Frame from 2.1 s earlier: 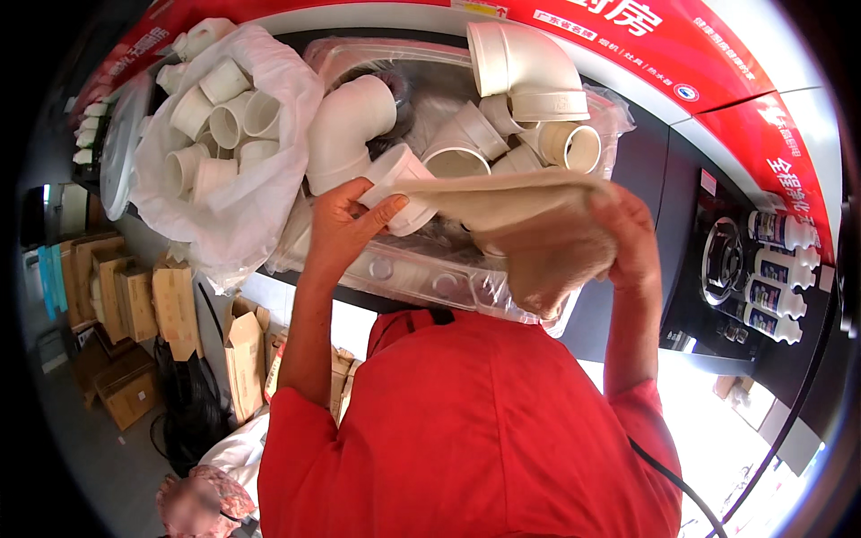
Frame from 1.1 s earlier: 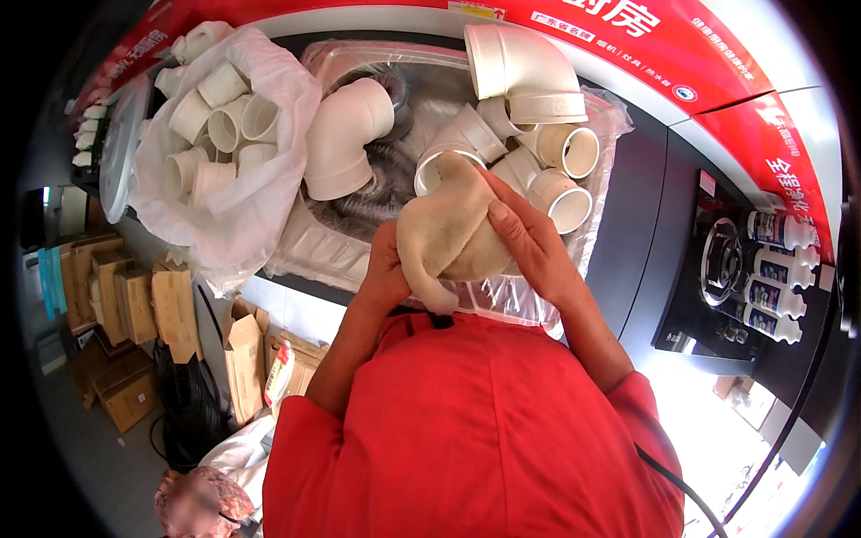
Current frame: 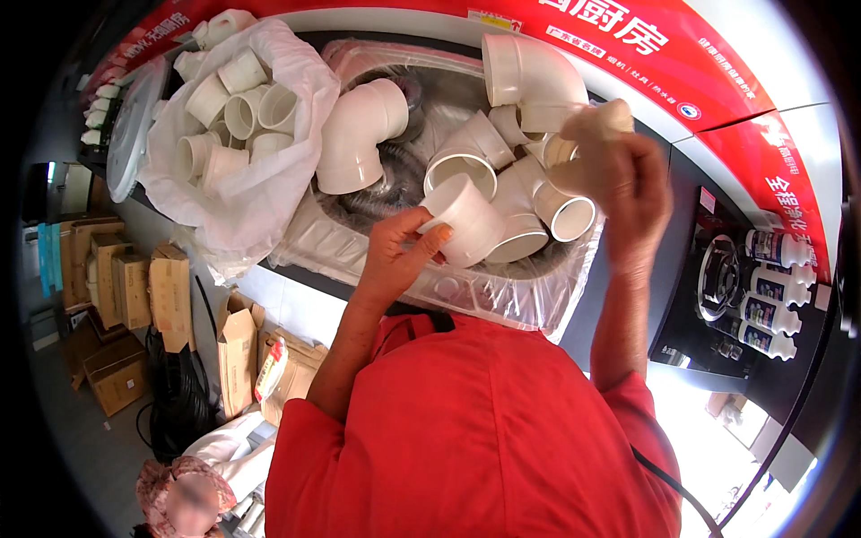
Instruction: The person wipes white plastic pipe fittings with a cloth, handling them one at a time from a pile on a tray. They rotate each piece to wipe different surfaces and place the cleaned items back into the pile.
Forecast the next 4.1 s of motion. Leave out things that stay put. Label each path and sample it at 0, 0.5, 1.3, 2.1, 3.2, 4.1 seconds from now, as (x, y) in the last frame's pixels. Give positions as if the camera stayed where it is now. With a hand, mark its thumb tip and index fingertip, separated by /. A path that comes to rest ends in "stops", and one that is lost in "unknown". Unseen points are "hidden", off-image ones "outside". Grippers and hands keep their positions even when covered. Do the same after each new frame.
beige cloth: (592, 151) (441, 197) (454, 198) (477, 199) (449, 210) (455, 261)
left hand: (448, 231)/(450, 228) (435, 218)/(454, 224) (445, 245)/(452, 220) (431, 211)/(426, 209) (371, 166)/(382, 174) (450, 176)/(469, 183)
right hand: (603, 157)/(603, 150) (483, 249)/(480, 228) (504, 221)/(496, 222) (503, 228)/(498, 229) (513, 220)/(499, 211) (494, 253)/(493, 244)

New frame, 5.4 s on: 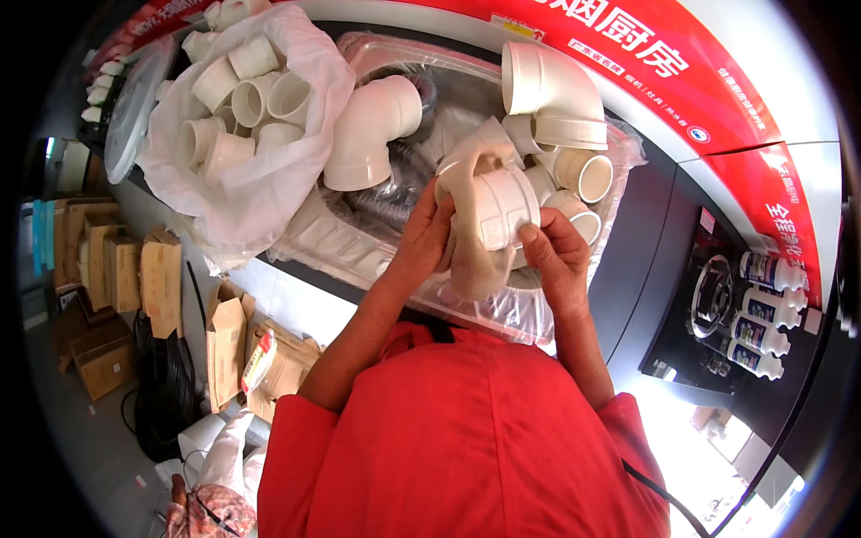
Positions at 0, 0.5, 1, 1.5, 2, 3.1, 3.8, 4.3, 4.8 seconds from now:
beige cloth: (467, 235) (471, 261) (414, 265) (407, 270) (409, 269) (414, 266) (420, 271) stops
short white plastic pipe coupling: (503, 207) (512, 223) (433, 226) (425, 239) (428, 238) (437, 230) (443, 239) (447, 246) (448, 248)
left hand: (446, 193)/(461, 173) (478, 202)/(487, 182) (404, 217)/(403, 202) (393, 235)/(391, 223) (396, 233)/(394, 223) (404, 226)/(398, 221) (409, 236)/(404, 228) (412, 243)/(408, 232) (415, 244)/(411, 231)
right hand: (523, 233)/(517, 227) (528, 237)/(517, 225) (495, 286)/(497, 267) (513, 285)/(513, 278) (511, 283)/(515, 282) (514, 277)/(519, 282) (515, 282)/(518, 285) stops

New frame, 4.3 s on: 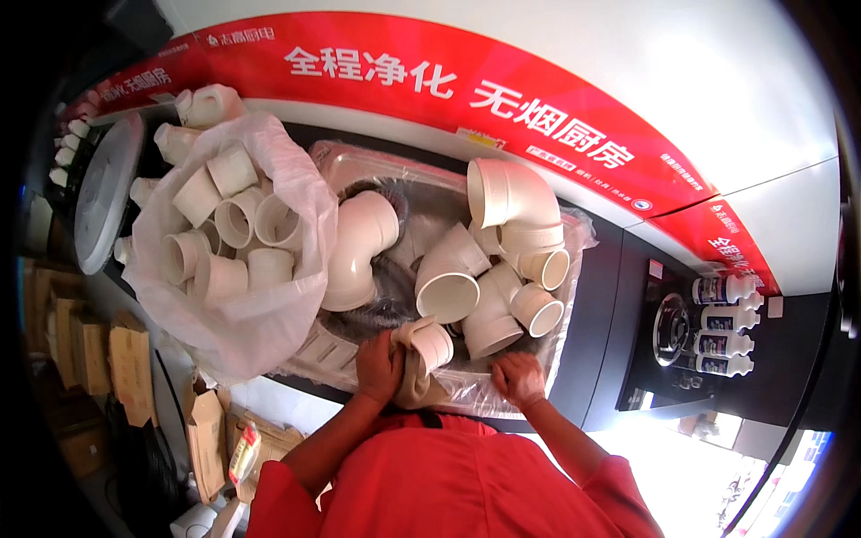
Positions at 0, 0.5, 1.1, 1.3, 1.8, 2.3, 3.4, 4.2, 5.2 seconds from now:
right hand: (497, 367)/(499, 367) (499, 368)/(500, 368) (498, 366)/(501, 367) (499, 364)/(502, 366) (499, 360)/(502, 362) (498, 360)/(502, 361) (501, 360)/(502, 361) (500, 360)/(504, 362) (546, 330)/(537, 336)

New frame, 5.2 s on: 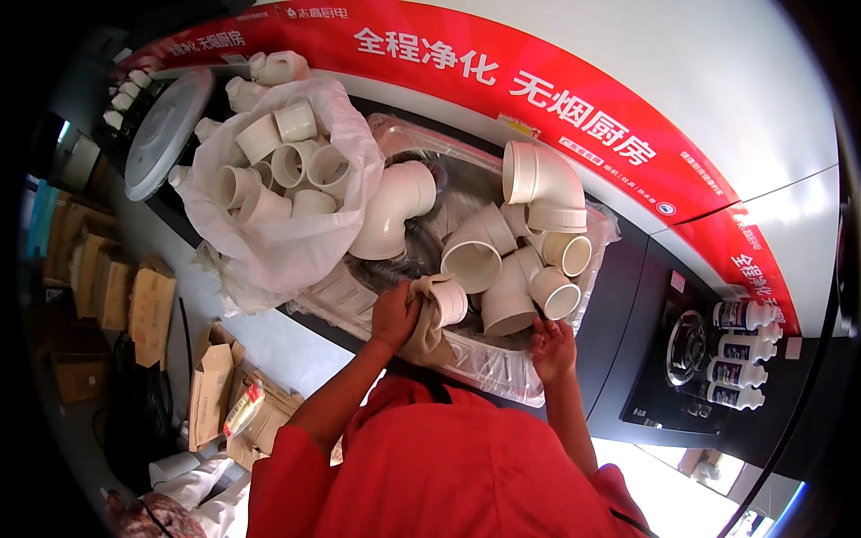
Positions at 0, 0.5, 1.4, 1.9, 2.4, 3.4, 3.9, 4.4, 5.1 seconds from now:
beige cloth: (425, 330) (423, 332) (415, 332) (427, 330) (430, 325) (432, 325) (421, 290) (440, 283) (437, 286)
short white plastic pipe coupling: (448, 301) (445, 300) (435, 299) (447, 295) (453, 295) (454, 295) (447, 255) (472, 288) (517, 214)
left hand: (420, 297)/(412, 289) (418, 296)/(409, 287) (409, 296)/(399, 293) (420, 292)/(410, 290) (424, 291)/(415, 288) (424, 291)/(416, 287) (412, 248)/(413, 237) (437, 265)/(443, 245) (423, 282)/(421, 266)
right hand: (562, 321)/(552, 326) (572, 330)/(559, 334) (564, 326)/(552, 329) (579, 337)/(570, 342) (585, 342)/(578, 348) (582, 342)/(572, 342) (556, 302)/(539, 301) (493, 279)/(485, 279) (554, 240)/(545, 233)

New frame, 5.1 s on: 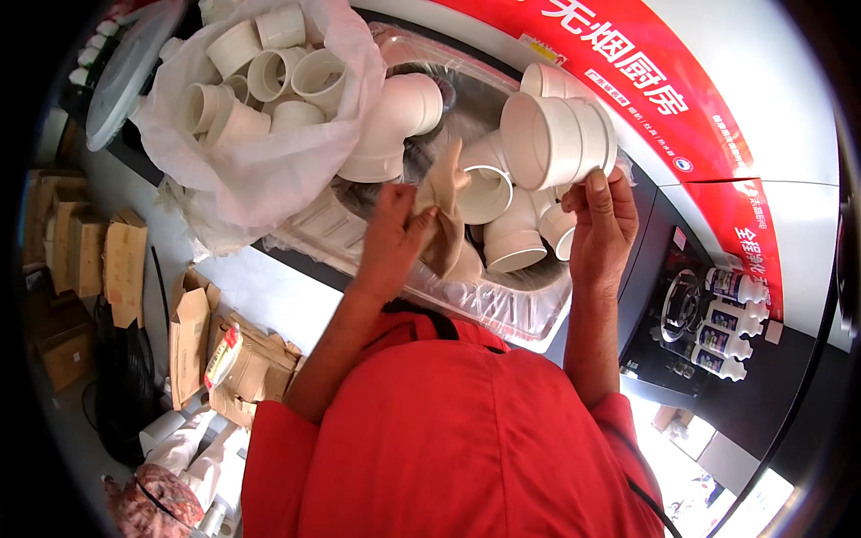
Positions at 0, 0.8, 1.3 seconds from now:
beige cloth: (444, 215) (465, 161) (444, 177)
short white plastic pipe coupling: (557, 140) (535, 168) (574, 149)
left hand: (429, 209)/(425, 191) (489, 197)/(509, 179) (420, 210)/(433, 194)
right hand: (598, 176)/(586, 167) (562, 195)/(555, 197) (617, 182)/(599, 181)

